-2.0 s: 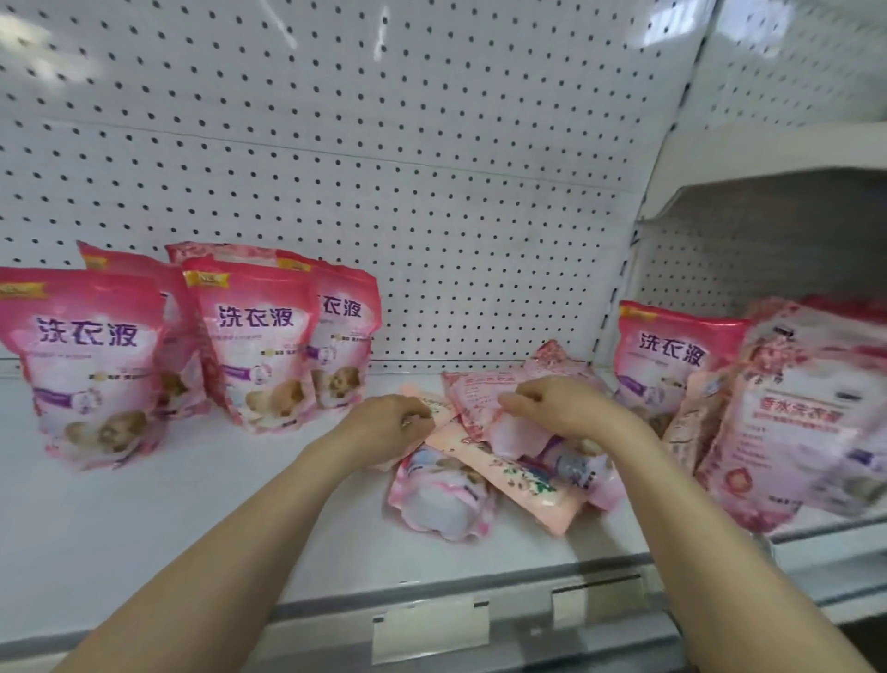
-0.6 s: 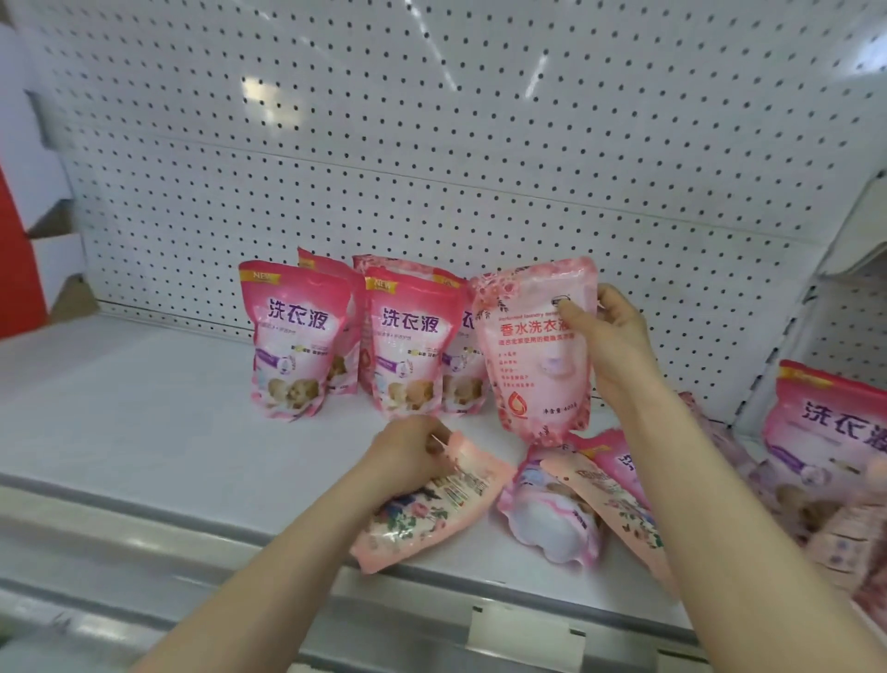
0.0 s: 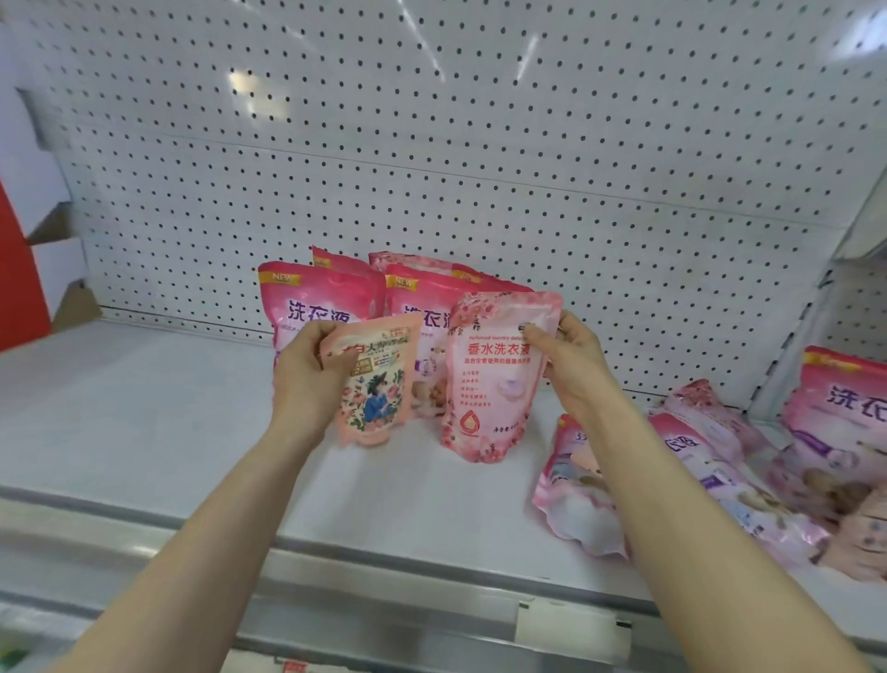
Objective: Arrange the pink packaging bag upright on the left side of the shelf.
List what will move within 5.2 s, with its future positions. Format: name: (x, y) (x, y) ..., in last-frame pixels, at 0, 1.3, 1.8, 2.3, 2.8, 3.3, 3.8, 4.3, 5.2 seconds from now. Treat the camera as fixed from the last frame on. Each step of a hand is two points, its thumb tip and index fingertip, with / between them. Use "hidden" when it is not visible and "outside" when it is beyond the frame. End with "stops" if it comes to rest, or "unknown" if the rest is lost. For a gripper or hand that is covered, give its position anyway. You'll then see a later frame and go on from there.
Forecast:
small peach floral detergent pouch: (374, 379) (388, 394) stops
small peach floral detergent pouch: (657, 517) (657, 517) (657, 517) (657, 517) (643, 539) (649, 419) (585, 406) stops
pale pink perfume detergent pouch: (496, 375) (540, 365) stops
pale pink perfume detergent pouch: (714, 413) (714, 413) (714, 413) (714, 413) (714, 413) (714, 413) (714, 413) (714, 413) (657, 498)
hot pink laundry detergent pouch: (579, 493) (588, 505) (564, 481) (531, 486) (538, 475) (513, 457) (439, 377) (448, 397) (446, 393)
hot pink laundry detergent pouch: (728, 486) (727, 482) (654, 354) (599, 334) stops
left hand: (353, 353)/(352, 334) (602, 467)/(566, 425) (561, 447)/(544, 397) (531, 450)/(521, 398) (540, 455)/(531, 398) (538, 439)/(498, 393) (446, 378)/(426, 336) (436, 401)/(395, 334) (666, 514)/(669, 490)
right hand: (526, 333)/(529, 318) (668, 450)/(706, 441) (636, 316)/(650, 299) (602, 410)/(617, 390) (609, 513)/(582, 476) (660, 382)/(657, 366) (594, 365)/(595, 352) (670, 378)/(663, 375) (688, 498)/(685, 526)

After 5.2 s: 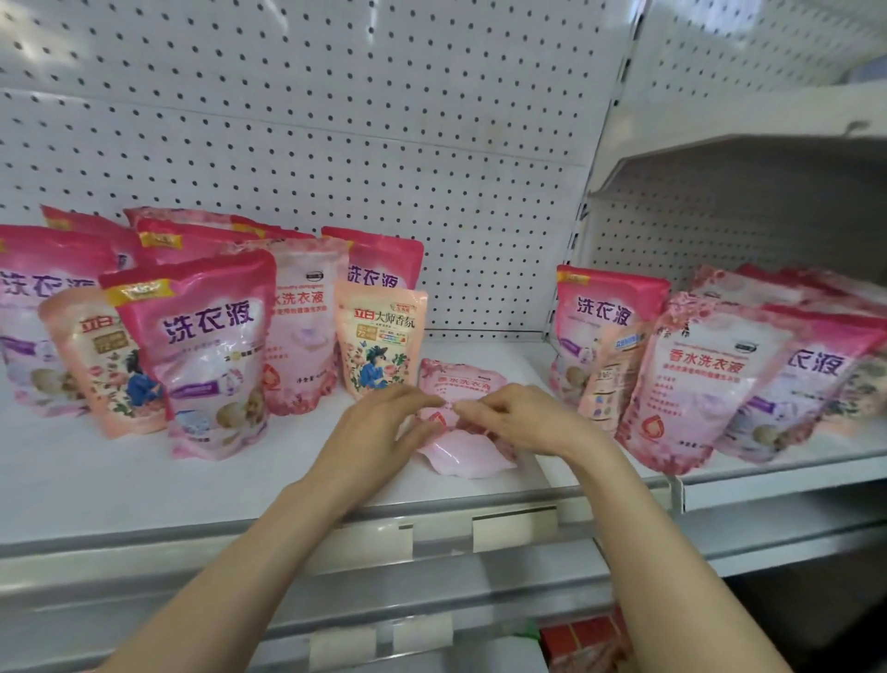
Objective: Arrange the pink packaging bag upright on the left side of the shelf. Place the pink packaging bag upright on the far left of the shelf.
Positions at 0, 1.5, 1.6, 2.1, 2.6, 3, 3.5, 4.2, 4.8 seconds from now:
small peach floral detergent pouch: (380, 341) (380, 341) (380, 341) (394, 373) (404, 378) (408, 385) (364, 436) outside outside
small peach floral detergent pouch: (613, 375) (613, 375) (613, 375) (570, 386) (565, 381) (555, 391) (542, 400) (88, 527) outside
pale pink perfume detergent pouch: (462, 416) (473, 337) stops
left hand: (437, 424)/(444, 403) (377, 368)/(390, 330) (393, 368)/(406, 329) (433, 325)/(408, 306) (400, 334)/(414, 308) (431, 385)/(367, 332) (409, 472)/(351, 454) outside outside
right hand: (456, 407)/(463, 432) (530, 292)/(523, 250) (587, 302)/(578, 264) (576, 355)/(561, 315) (544, 393)/(548, 379) (535, 430)/(539, 394) (530, 421)/(541, 389) (106, 553)/(126, 496) outside

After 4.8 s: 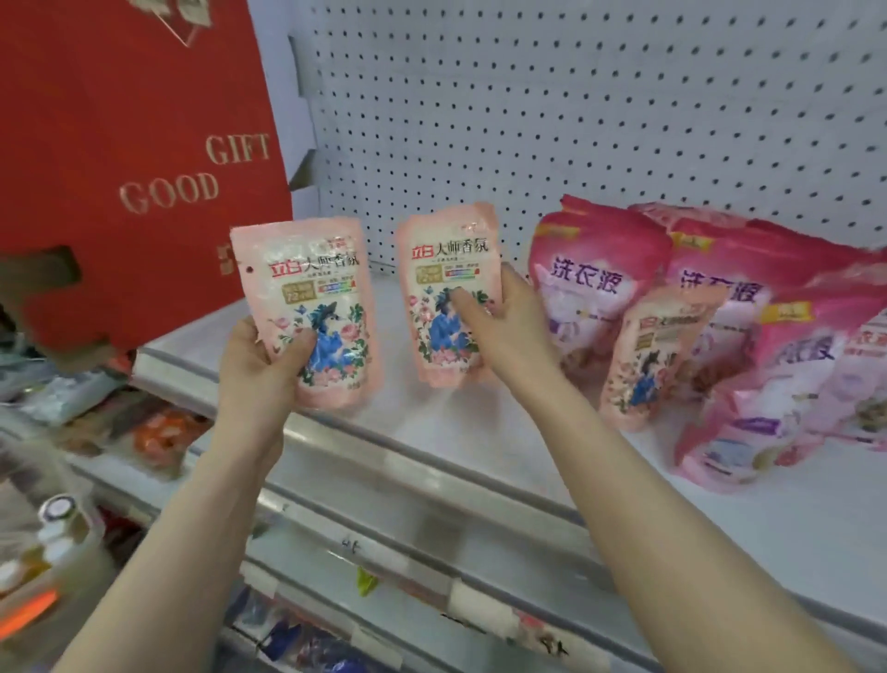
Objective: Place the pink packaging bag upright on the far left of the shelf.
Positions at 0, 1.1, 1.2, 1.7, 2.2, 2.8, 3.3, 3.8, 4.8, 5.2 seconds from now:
small peach floral detergent pouch: (654, 355) (654, 355) (654, 355) (654, 355) (654, 355) (654, 355) (652, 360) (802, 488) outside outside
small peach floral detergent pouch: (308, 314) (311, 274) (318, 271) (340, 236) stops
small peach floral detergent pouch: (452, 294) (363, 212) stops
left hand: (308, 336)/(293, 315) (296, 272)/(296, 255) (304, 270)/(303, 253) (336, 285)/(330, 259) (338, 295)/(347, 273) (497, 387)/(517, 347) (631, 366)/(628, 348) (775, 491)/(772, 451) outside outside
right hand: (455, 288)/(463, 275) (326, 192)/(325, 196) (321, 219)/(322, 222) (341, 194)/(341, 192) (384, 235)/(379, 208) (616, 459)/(626, 426) (886, 544)/outside outside outside unknown

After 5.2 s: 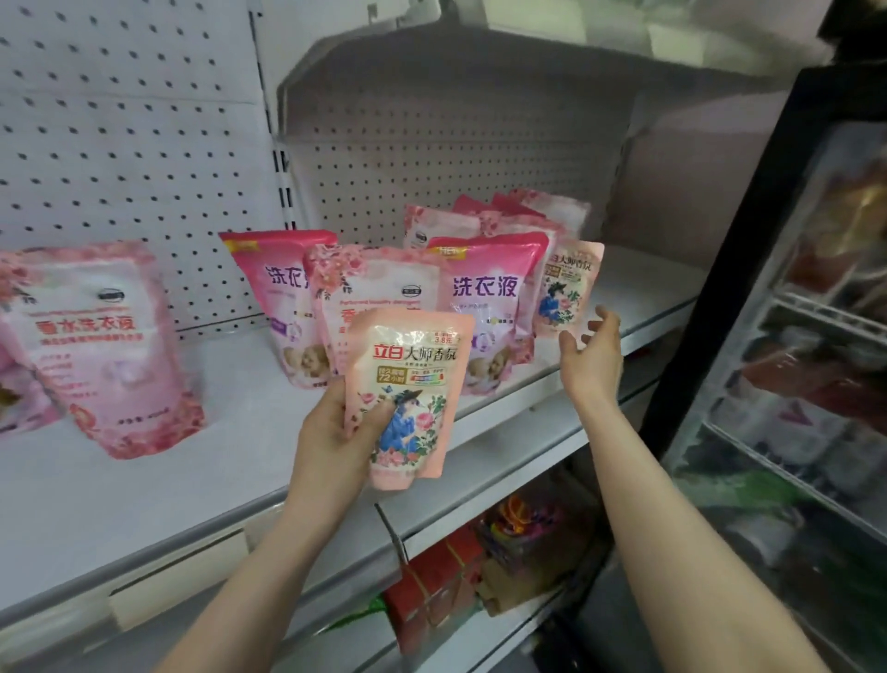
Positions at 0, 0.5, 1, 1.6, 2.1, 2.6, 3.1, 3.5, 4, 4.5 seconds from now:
small peach floral detergent pouch: (405, 397) (459, 400) (420, 494) outside outside hidden hidden hidden hidden hidden
small peach floral detergent pouch: (567, 287) (582, 293) (540, 438) (252, 600) outside hidden hidden hidden hidden hidden
left hand: (393, 403)/(386, 380) (456, 409)/(451, 394) (425, 511)/(411, 495) outside unknown
right hand: (567, 333)/(595, 311) (593, 289)/(586, 290) (544, 422)/(544, 418) (269, 566)/(262, 568) outside unknown

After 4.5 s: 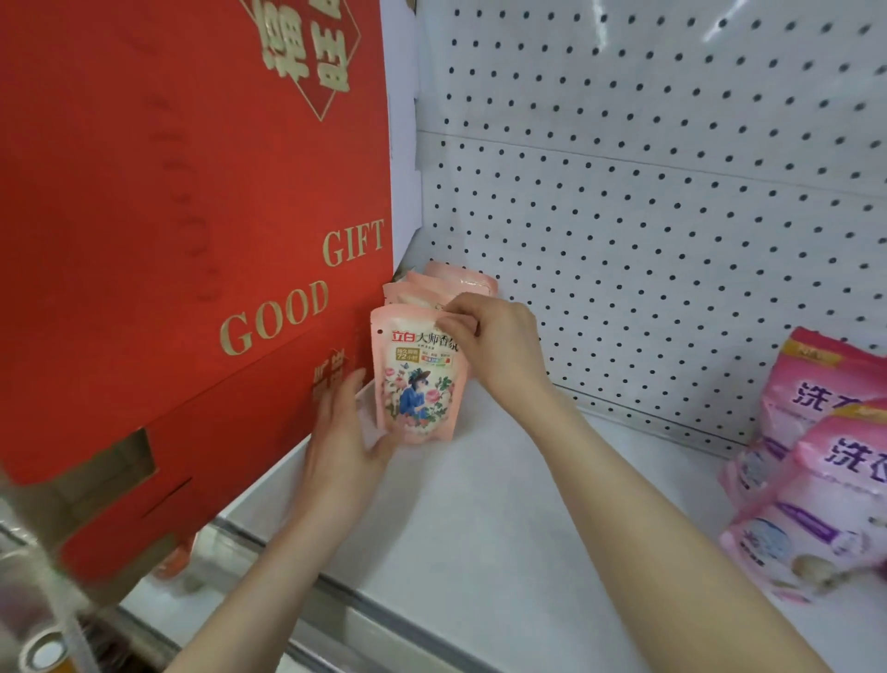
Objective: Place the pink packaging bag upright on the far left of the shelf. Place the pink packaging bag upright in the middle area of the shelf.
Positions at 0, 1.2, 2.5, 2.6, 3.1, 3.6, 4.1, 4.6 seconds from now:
left hand: (399, 432)/(368, 372) outside outside outside outside unknown
right hand: (442, 318)/(442, 322) outside outside outside unknown

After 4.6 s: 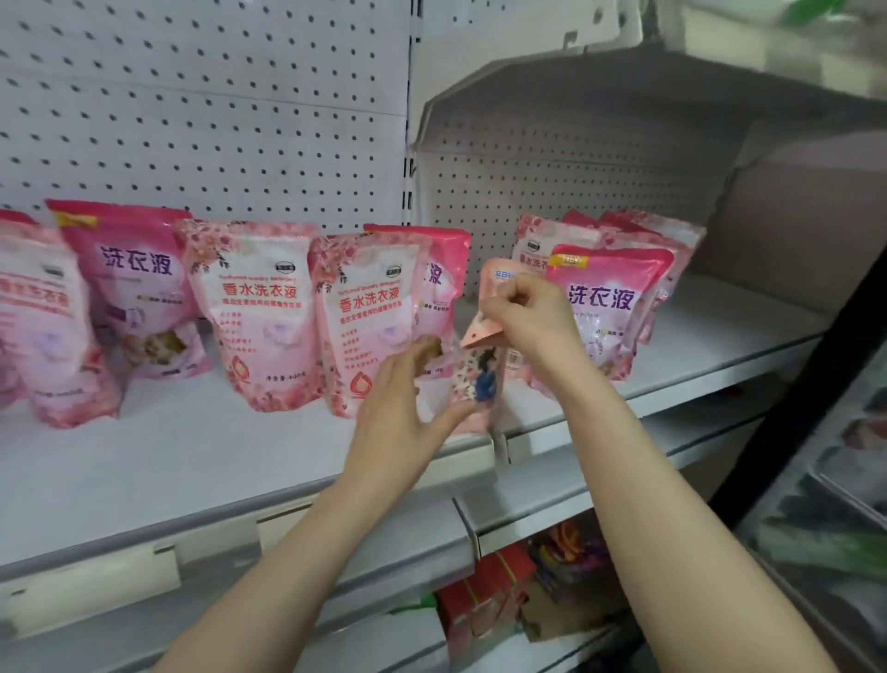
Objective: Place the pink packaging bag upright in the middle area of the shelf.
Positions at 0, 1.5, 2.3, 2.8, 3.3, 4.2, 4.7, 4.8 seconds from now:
small peach floral detergent pouch: (478, 375) (304, 389) outside hidden hidden hidden hidden hidden
small peach floral detergent pouch: (502, 284) (489, 361) outside hidden outside hidden hidden hidden
left hand: (472, 400)/(440, 346) (322, 414)/(300, 386) outside unknown
right hand: (478, 307)/(490, 313) (486, 361)/(496, 348) outside outside outside unknown

